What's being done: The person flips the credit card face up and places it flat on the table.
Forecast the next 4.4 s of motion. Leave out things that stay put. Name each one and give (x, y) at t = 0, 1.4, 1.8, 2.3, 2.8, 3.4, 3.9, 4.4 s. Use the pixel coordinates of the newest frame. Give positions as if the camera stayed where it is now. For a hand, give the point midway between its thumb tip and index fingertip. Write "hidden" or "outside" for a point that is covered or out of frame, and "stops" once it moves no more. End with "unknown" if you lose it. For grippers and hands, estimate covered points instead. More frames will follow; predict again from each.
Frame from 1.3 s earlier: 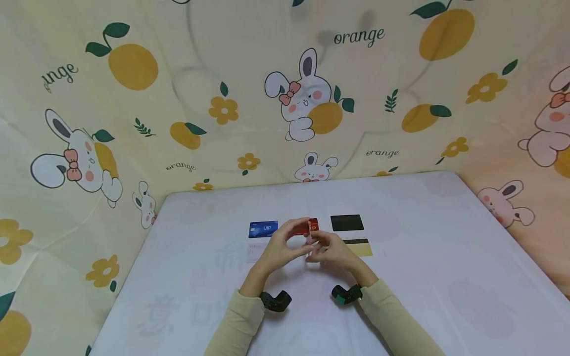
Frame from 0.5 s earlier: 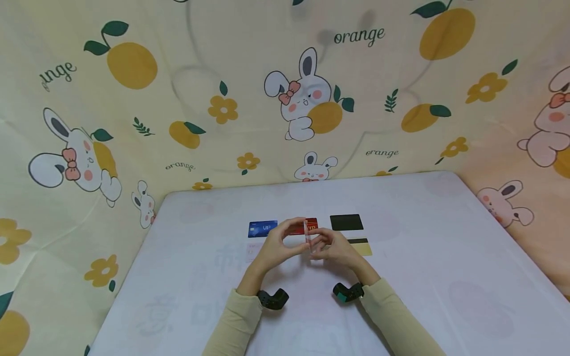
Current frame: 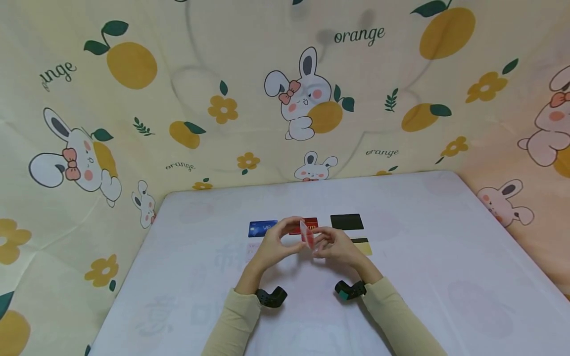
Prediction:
left hand: (309, 231) (300, 239) (300, 241) (299, 244) stops

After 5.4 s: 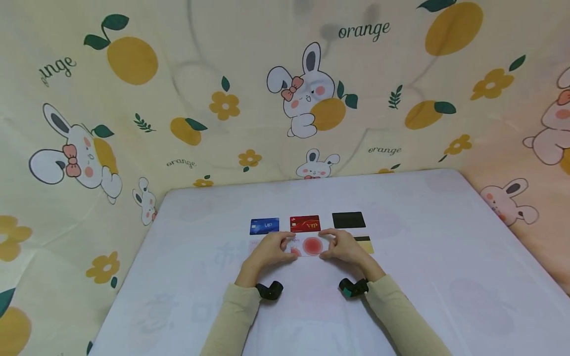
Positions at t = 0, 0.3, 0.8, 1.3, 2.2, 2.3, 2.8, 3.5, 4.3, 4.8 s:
left hand: (303, 246) (316, 244) (335, 230) (340, 221) stops
right hand: (325, 245) (332, 238) (358, 223) (365, 220) (365, 220) (365, 220) (367, 220) (366, 220) (367, 214) (367, 211)

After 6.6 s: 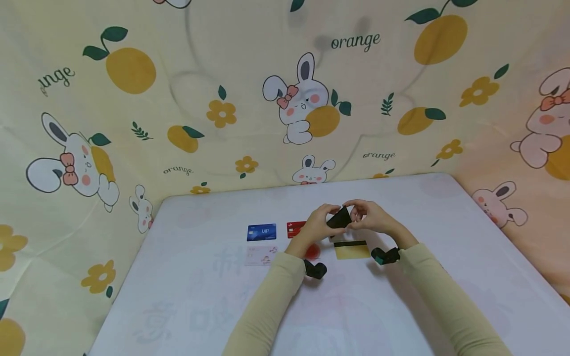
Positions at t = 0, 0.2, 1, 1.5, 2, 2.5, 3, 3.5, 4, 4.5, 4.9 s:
left hand: (348, 220) (348, 220) (348, 219) (347, 215) (349, 213) (349, 212) (348, 210) (348, 207) stops

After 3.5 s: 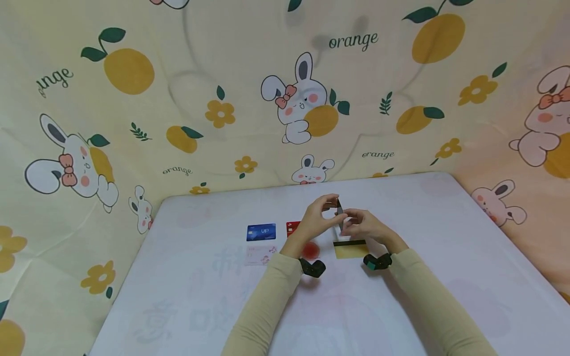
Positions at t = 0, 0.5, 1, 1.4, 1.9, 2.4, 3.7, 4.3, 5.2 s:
black VIP card: (340, 213) (340, 212) (340, 211) (341, 210) (344, 215) (344, 218) (343, 224) stops
left hand: (347, 206) (346, 204) (345, 205) (344, 206) (341, 212) (338, 218) (335, 226) stops
right hand: (345, 223) (346, 225) (349, 223) (352, 222) (359, 221) stops

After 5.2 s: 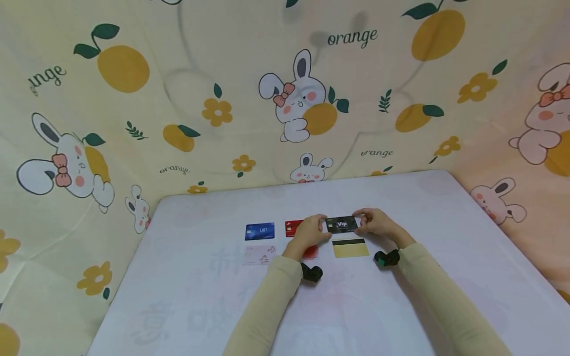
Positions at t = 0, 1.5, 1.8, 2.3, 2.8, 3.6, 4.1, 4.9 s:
left hand: (335, 226) (343, 246) (342, 248) (342, 248) (343, 247) (344, 245) stops
right hand: (359, 222) (365, 243) (366, 245) (367, 246) (367, 245) (366, 244) (368, 241) (368, 235)

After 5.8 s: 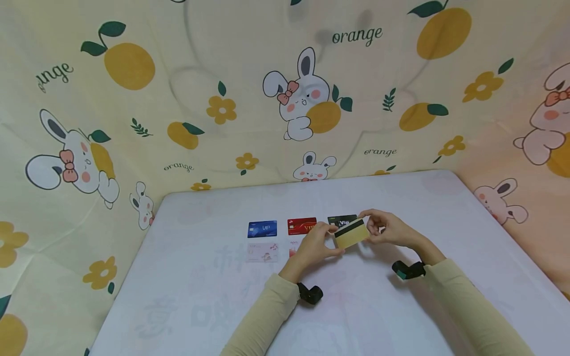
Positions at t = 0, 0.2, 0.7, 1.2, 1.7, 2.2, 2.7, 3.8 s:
left hand: (346, 241) (349, 239) (354, 235) (357, 234) (357, 233) (356, 230) (356, 229) (357, 224)
right hand: (367, 230) (366, 231) (363, 232) (359, 233) (359, 233) (359, 235) (355, 241) (351, 243)

